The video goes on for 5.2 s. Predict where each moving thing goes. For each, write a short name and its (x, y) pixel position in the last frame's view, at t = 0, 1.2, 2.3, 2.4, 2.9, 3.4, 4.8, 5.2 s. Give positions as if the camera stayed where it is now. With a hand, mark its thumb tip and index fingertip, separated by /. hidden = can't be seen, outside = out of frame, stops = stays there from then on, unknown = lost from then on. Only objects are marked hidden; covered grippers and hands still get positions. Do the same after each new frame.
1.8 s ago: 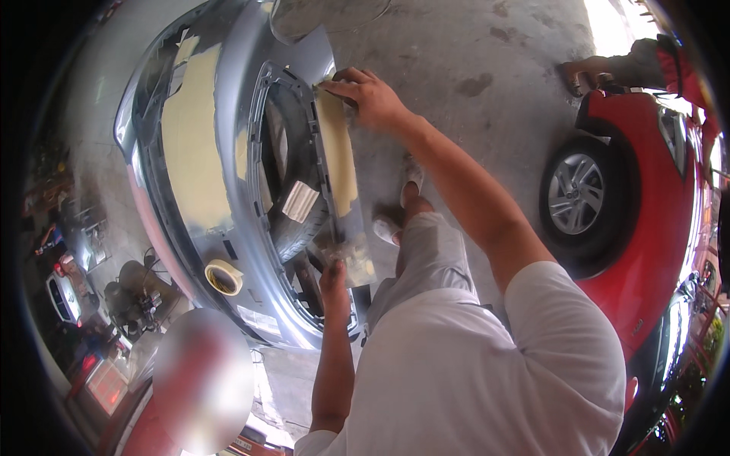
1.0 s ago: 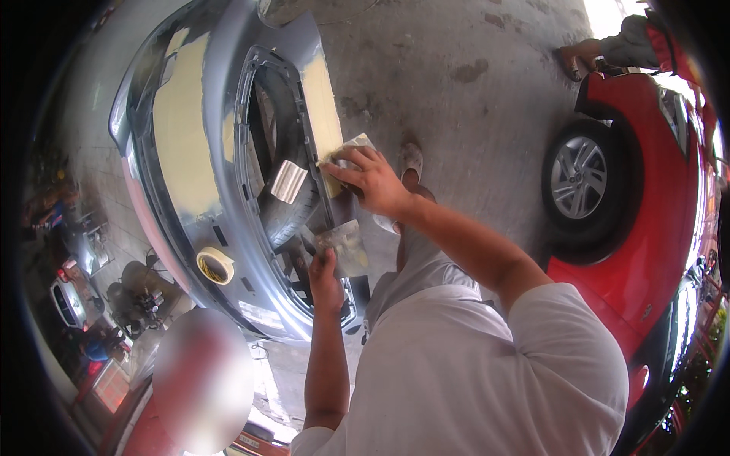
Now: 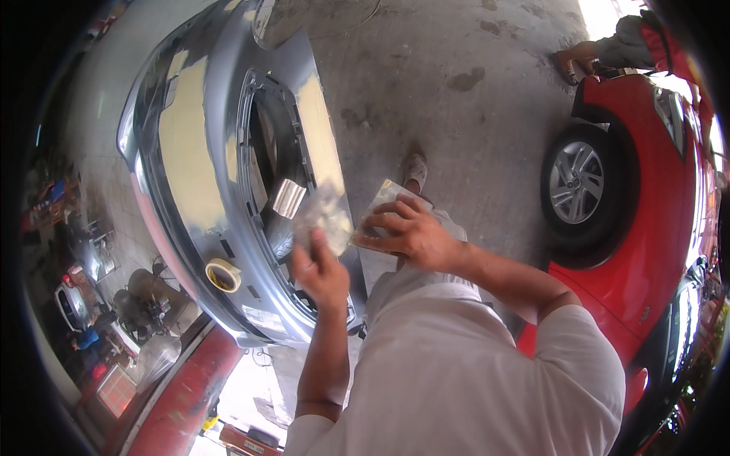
small gray metal putty spreader: (323, 220) (329, 260) (328, 258) (329, 258) (308, 260) (326, 227) (329, 257) (335, 258)
large orange-stained metal putty spreader: (388, 210) (359, 200) (333, 154) (336, 167) (360, 230) (398, 190) (338, 89) (345, 135)
left hand: (311, 234)/(305, 225) (312, 259)/(314, 248) (314, 259)/(315, 248) (313, 259)/(314, 249) (295, 263)/(297, 252) (326, 233)/(317, 222) (318, 259)/(319, 251) (321, 257)/(323, 248)
right hand: (397, 241)/(366, 237) (355, 226)/(327, 210) (343, 175)/(308, 158) (346, 192)/(312, 173) (364, 258)/(336, 248) (403, 229)/(371, 218) (329, 101)/(301, 87) (337, 163)/(307, 142)

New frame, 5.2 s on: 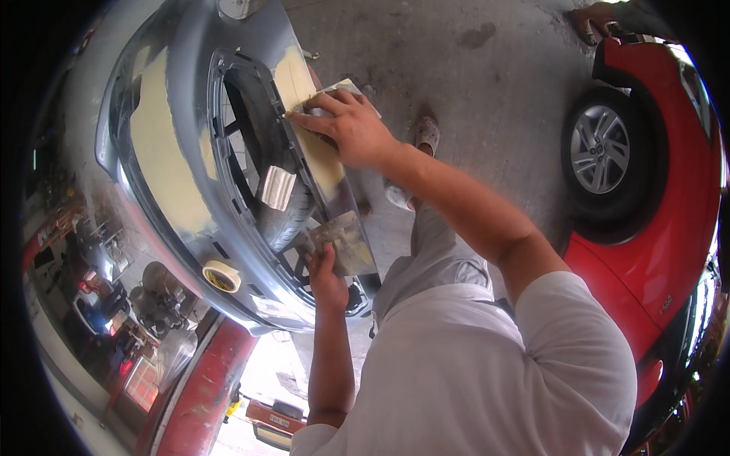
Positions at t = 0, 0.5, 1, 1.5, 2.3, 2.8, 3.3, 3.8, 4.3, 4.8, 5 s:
small gray metal putty spreader: (340, 245) (335, 251) (308, 239) (323, 258) (327, 279) (324, 281) (367, 254) (555, 54) (685, 134) hidden hidden
large orange-stained metal putty spreader: (336, 105) (350, 158) (374, 267) (381, 116) (323, 92) (362, 187) (432, 232) (600, 213) (664, 143) (601, 79) (606, 103)
left hand: (325, 246)/(327, 234) (316, 253)/(318, 236) (297, 259)/(305, 241) (299, 276)/(300, 246) (307, 289)/(305, 265) (304, 294)/(301, 270) (339, 287)/(332, 238) (562, 86)/(478, 17) (693, 154)/(673, 124) unknown
right hand: (331, 139)/(291, 119) (344, 194)/(314, 178) (391, 288)/(359, 297) (399, 135)/(358, 113) (316, 119)/(285, 106) (360, 215)/(326, 206) (437, 263)/(417, 257) (621, 181)/(580, 163) (648, 89)/(641, 94) (597, 71)/(589, 74) (602, 94)/(591, 98)

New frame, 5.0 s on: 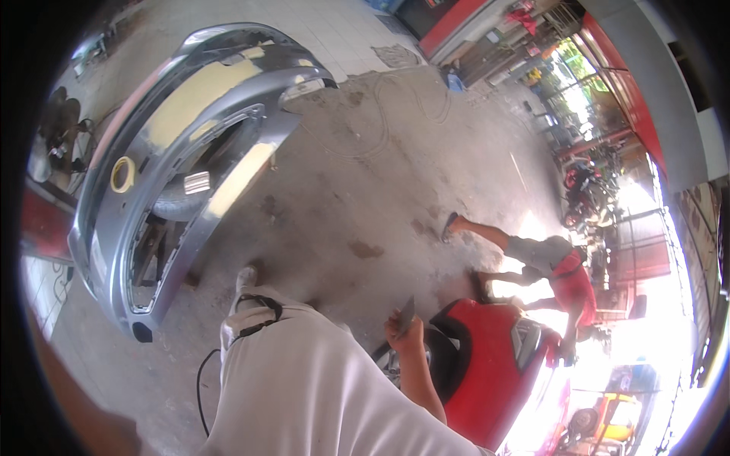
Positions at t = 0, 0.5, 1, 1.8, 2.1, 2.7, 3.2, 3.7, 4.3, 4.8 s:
small gray metal putty spreader: outside hidden (386, 196) (438, 254) (371, 212) (282, 78) (388, 230) (410, 268) (360, 292) (248, 335)
large orange-stained metal putty spreader: (406, 316) (384, 281) (439, 281) (402, 295) (400, 294) (359, 256) (425, 289) (448, 311) (394, 291) (282, 318)
left hand: outside outside (384, 190)/(377, 172) (432, 263)/(429, 233) (358, 210)/(351, 191) (261, 86)/(269, 79) (389, 246)/(387, 210) (408, 284)/(415, 261) (357, 310)/(353, 297) (265, 359)/(255, 339)
right hand: (407, 309)/(397, 308) (384, 284)/(376, 280) (441, 297)/(435, 276) (390, 313)/(406, 281) (392, 312)/(402, 289) (361, 269)/(359, 259) (434, 287)/(436, 284) (448, 308)/(457, 305) (385, 301)/(396, 284) (275, 332)/(282, 311)

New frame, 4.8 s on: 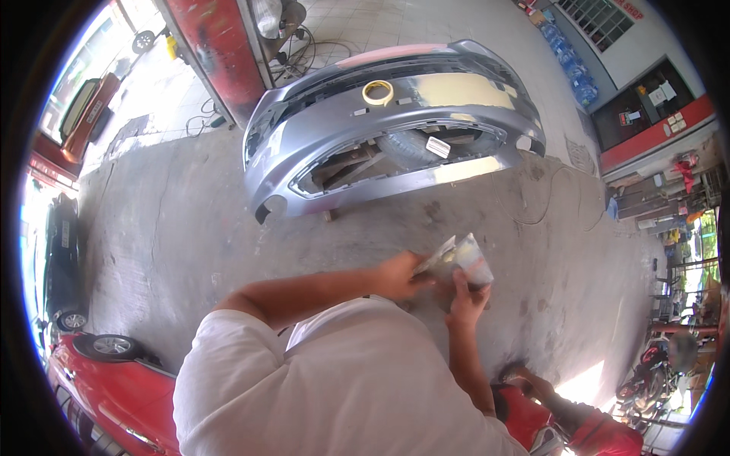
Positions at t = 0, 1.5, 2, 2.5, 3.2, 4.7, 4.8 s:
small gray metal putty spreader: (436, 259) (251, 216) (251, 158) (277, 158) (267, 186) hidden hidden
large orange-stained metal putty spreader: (468, 267) (285, 224) (335, 224) (314, 195) (322, 184) hidden hidden
left hand: (435, 284)/(434, 267) (249, 214)/(251, 204) (242, 150)/(253, 149) (256, 155)/(271, 152) (250, 176)/(265, 177) (318, 238)/(324, 225) (315, 237)/(321, 223)
right hand: (456, 272)/(468, 263) (288, 231)/(288, 206) (344, 242)/(320, 217) (329, 213)/(314, 191) (326, 215)/(324, 187) (287, 115)/(296, 108) (296, 105)/(305, 99)

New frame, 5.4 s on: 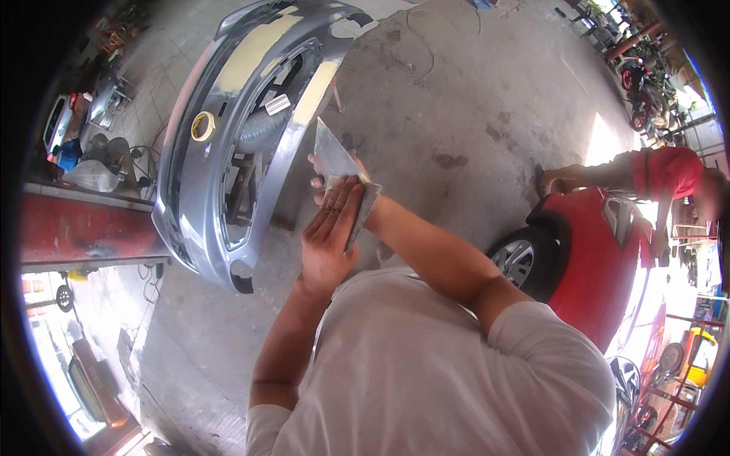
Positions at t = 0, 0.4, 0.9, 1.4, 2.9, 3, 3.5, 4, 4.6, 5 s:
small gray metal putty spreader: (356, 212) (283, 176) (296, 202) (351, 192) (419, 178) (422, 176) (420, 157) (415, 147) (423, 155) (414, 172)
large orange-stained metal putty spreader: (334, 157) (343, 229) (326, 247) (415, 201) (472, 202) (466, 202) (468, 190) (460, 169) (474, 175) (457, 176)
left hand: (342, 225)/(356, 183) (288, 184)/(279, 164) (293, 194)/(315, 196) (340, 184)/(332, 179) (428, 200)/(426, 197) (430, 199)/(429, 195) (436, 175)/(434, 162) (429, 169)/(432, 159) (429, 177)/(433, 160) (427, 198)/(435, 182)
right hand: (331, 150)/(316, 158) (336, 205)/(338, 194) (353, 264)/(331, 254) (419, 188)/(419, 190) (460, 196)/(477, 204) (457, 197)/(474, 208) (472, 180)/(481, 183) (453, 169)/(467, 167) (464, 166)/(476, 172) (457, 179)/(468, 177)

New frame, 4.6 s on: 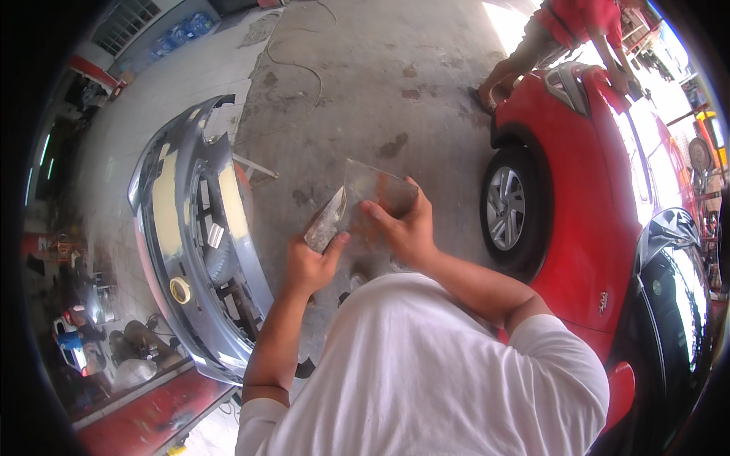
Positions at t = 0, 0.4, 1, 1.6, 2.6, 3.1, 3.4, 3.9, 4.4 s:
small gray metal putty spreader: (326, 221) (332, 237) (301, 204) (333, 215) (389, 181) (427, 180) (417, 182) (435, 190) (407, 187)
large orange-stained metal putty spreader: (379, 202) (364, 218) (386, 217) (369, 201) (359, 180) (377, 174) (342, 173) (355, 193) (344, 193)
left hand: (345, 235)/(339, 215) (358, 250)/(357, 228) (295, 197)/(296, 194) (321, 222)/(328, 213) (374, 201)/(363, 177) (379, 207)/(364, 165) (366, 184)/(342, 165) (386, 206)/(372, 184) (375, 217)/(373, 198)
right hand: (363, 204)/(380, 196) (366, 221)/(375, 208) (409, 237)/(377, 228) (379, 191)/(362, 198) (397, 202)/(387, 184) (430, 183)/(423, 173) (416, 189)/(421, 169) (429, 187)/(444, 179) (402, 203)/(425, 182)

